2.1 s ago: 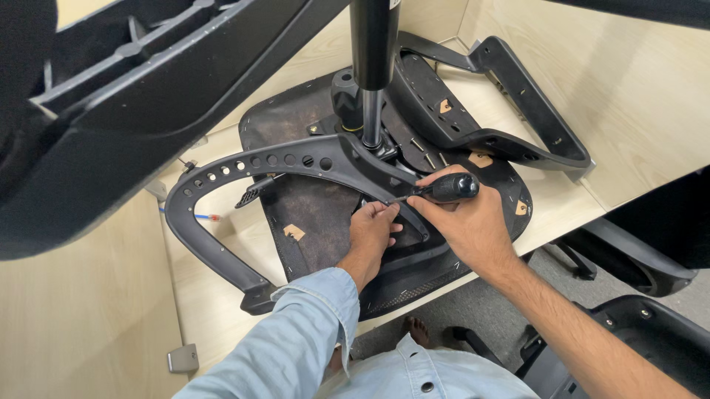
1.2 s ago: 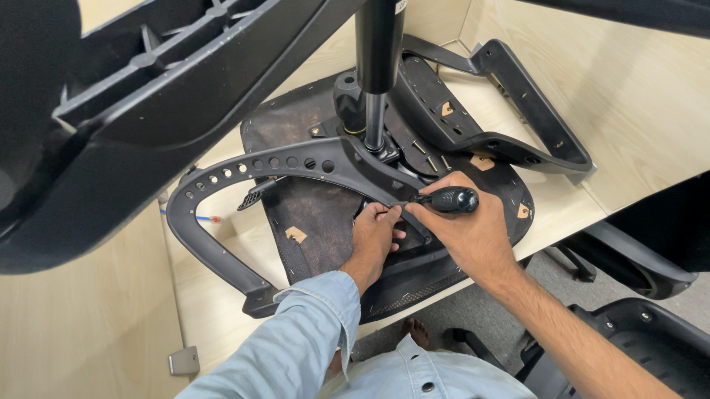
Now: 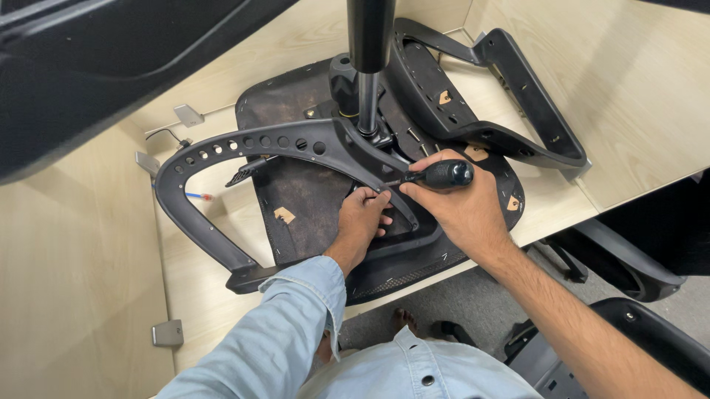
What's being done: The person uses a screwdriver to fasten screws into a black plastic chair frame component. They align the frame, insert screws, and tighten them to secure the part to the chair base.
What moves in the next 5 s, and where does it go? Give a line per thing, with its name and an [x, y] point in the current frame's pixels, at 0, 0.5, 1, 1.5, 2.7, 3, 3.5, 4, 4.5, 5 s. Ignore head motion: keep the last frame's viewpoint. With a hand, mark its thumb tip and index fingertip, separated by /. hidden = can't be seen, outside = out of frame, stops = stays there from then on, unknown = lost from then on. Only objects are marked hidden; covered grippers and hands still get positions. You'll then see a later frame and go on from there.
black-handled screwdriver: [439, 174] [438, 176] [443, 186] [425, 180] [417, 179] stops
right hand: [406, 191]/[414, 176] [407, 192]/[417, 179] [407, 196]/[421, 185] [394, 194]/[419, 189] [391, 195]/[408, 190] [388, 192]/[401, 189] [388, 194]/[394, 179] [386, 195]/[397, 184] [388, 191]/[408, 190] [388, 197]/[391, 181]

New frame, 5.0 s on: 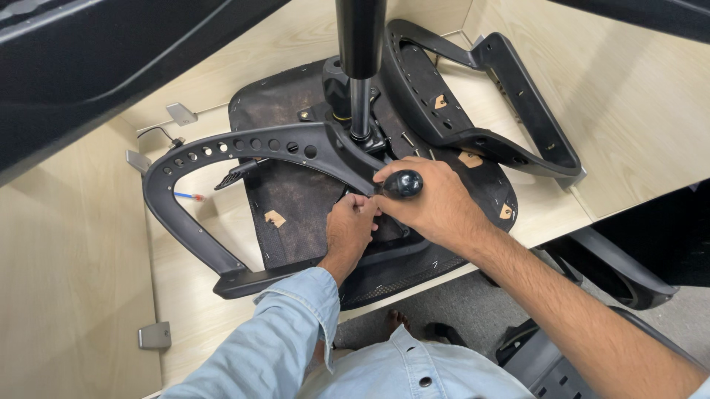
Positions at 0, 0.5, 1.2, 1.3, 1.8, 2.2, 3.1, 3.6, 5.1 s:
right hand: [375, 202]/[379, 185] [373, 205]/[377, 187] [378, 199]/[382, 180] [381, 199]/[389, 184] [379, 203]/[378, 185] [377, 198]/[394, 197] [380, 203]/[380, 185] [376, 200]/[387, 187] [381, 207]/[379, 190]

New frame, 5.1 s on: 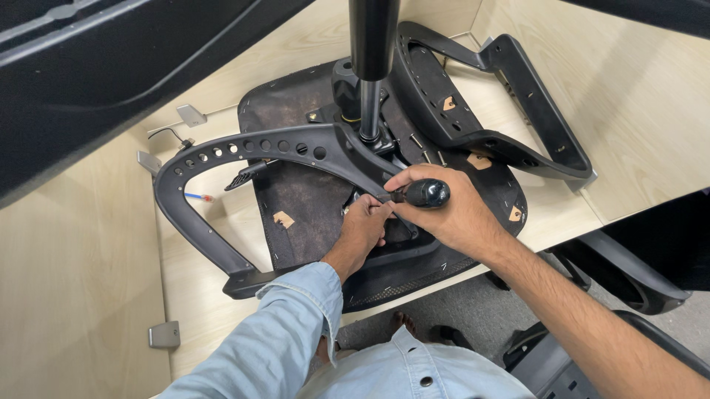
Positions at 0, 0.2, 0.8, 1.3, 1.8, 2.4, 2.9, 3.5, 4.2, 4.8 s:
black-handled screwdriver: [422, 194] [425, 189] [426, 187] [429, 188] [422, 198] [441, 188] stops
small metal screw: hidden hidden hidden hidden hidden [375, 196] [377, 196] [360, 202] [342, 208] [335, 214]
left hand: [391, 204]/[388, 213] [390, 203]/[389, 213] [390, 205]/[389, 213] [390, 203]/[389, 212] [390, 205]/[387, 210] [384, 199]/[373, 196] [380, 197]/[375, 201] [384, 193]/[369, 194] [343, 207]/[332, 215] [332, 208]/[327, 216]
right hand: [393, 208]/[391, 191] [394, 207]/[412, 196] [396, 206]/[413, 197] [396, 209]/[412, 193] [393, 214]/[410, 196] [410, 205]/[408, 186] [412, 204]/[412, 186] stops

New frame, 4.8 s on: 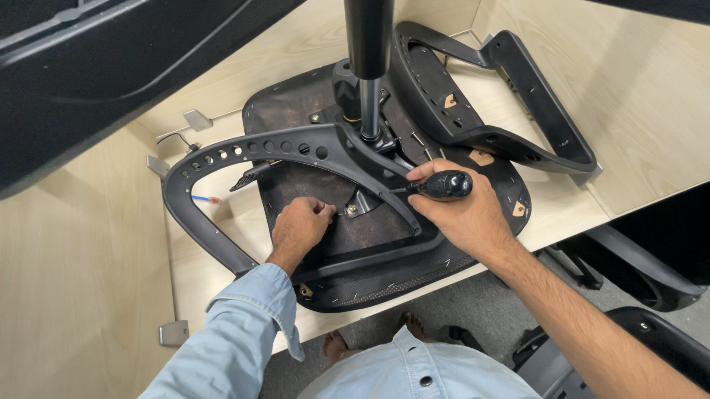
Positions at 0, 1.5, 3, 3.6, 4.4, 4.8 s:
black-handled screwdriver: [442, 185] [386, 169] [408, 137] [398, 146] [388, 157] [393, 164]
black star-shaped chair base: [124, 51] [124, 51] [133, 66] [87, 11] [118, 30] [118, 30]
left hand: [332, 208]/[328, 216] [372, 220]/[381, 219] [281, 53]/[277, 43] outside [244, 59]/[246, 43] [335, 159]/[350, 171]
right hand: [411, 203]/[410, 184] [359, 181]/[365, 162] [373, 155]/[387, 153] [368, 167]/[375, 160] [359, 176]/[370, 164] [359, 174]/[381, 172]

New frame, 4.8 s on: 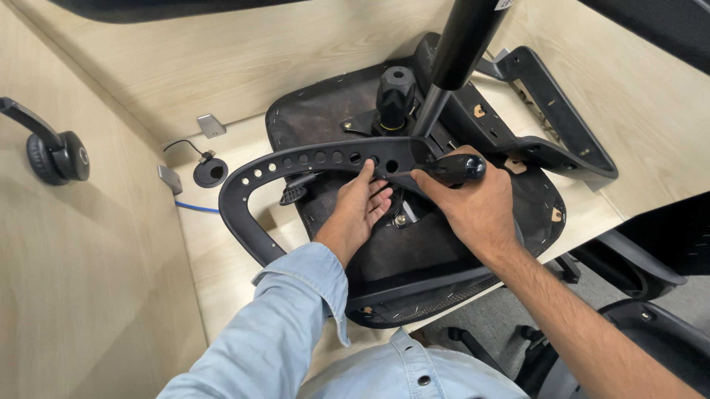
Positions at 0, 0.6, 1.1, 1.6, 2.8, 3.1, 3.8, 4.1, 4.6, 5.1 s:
black-handled screwdriver: [453, 170] [436, 161] [430, 170] [439, 156] [429, 184] [427, 182] [437, 181] [437, 175] stops
left hand: [370, 162]/[381, 175] [370, 167]/[384, 177] [369, 169]/[386, 179] [371, 169]/[384, 180] [372, 168]/[386, 178] [373, 168]/[386, 177] [375, 168]/[387, 176] [386, 170]/[391, 180] [389, 168]/[393, 181] [375, 162]/[393, 180]
right hand: [417, 179]/[437, 177] [403, 174]/[424, 177] [403, 181]/[411, 170] [405, 175]/[425, 181] [398, 188]/[405, 172] [395, 191]/[397, 173] [400, 190]/[406, 169] [403, 182]/[415, 176] [399, 189]/[419, 177] [394, 185]/[402, 166]

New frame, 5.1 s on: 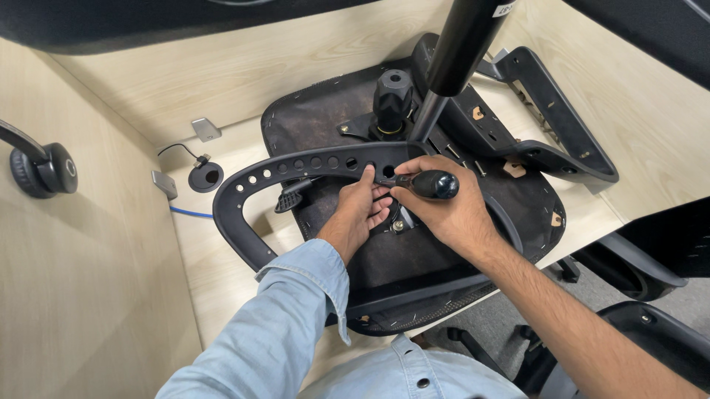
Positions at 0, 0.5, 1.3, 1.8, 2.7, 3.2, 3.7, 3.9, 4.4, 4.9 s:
black-handled screwdriver: [430, 184] [431, 181] [436, 182] [437, 178] [447, 179] [439, 183] [440, 185] stops
right hand: [391, 193]/[398, 174] [394, 195]/[400, 174] [398, 194]/[402, 173] [398, 193]/[407, 174] [401, 193]/[410, 172] [404, 199]/[399, 178] [403, 201]/[399, 180] [398, 197]/[415, 178] [398, 197]/[415, 173] [402, 198]/[418, 179]

